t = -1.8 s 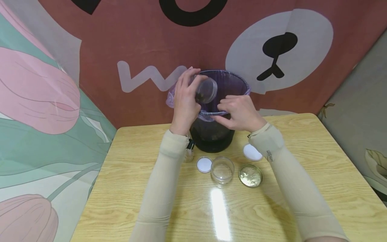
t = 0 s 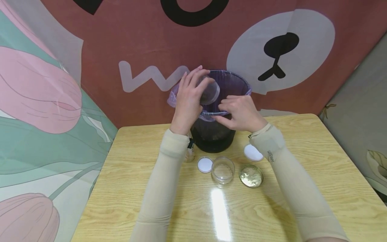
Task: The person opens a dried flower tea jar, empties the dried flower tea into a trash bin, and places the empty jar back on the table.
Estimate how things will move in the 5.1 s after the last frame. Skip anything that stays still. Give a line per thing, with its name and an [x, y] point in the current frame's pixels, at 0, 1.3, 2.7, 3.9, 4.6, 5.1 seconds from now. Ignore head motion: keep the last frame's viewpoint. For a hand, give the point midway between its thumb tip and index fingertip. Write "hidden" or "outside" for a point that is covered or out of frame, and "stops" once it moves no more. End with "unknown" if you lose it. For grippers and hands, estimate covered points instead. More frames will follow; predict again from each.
large clear plastic jar: [206, 90] [207, 88] [203, 81] [194, 81] [192, 84] [199, 88]
left hand: [208, 90] [206, 88] [203, 83] [195, 84] [191, 86] [198, 90]
right hand: [221, 116] [221, 116] [221, 117] [219, 119] [219, 113] [224, 97]

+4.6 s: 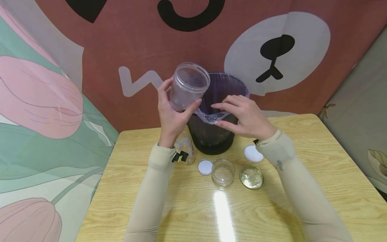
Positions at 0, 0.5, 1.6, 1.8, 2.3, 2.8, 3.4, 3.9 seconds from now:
large clear plastic jar: [189, 87] [195, 91] [234, 109] [242, 114] [258, 124] [265, 137] [259, 142] [246, 148]
left hand: [188, 90] [195, 93] [229, 114] [235, 118] [249, 128] [256, 139] [249, 139] [238, 141]
right hand: [215, 115] [220, 99] [246, 105] [254, 109] [268, 120] [277, 134] [268, 139] [253, 146]

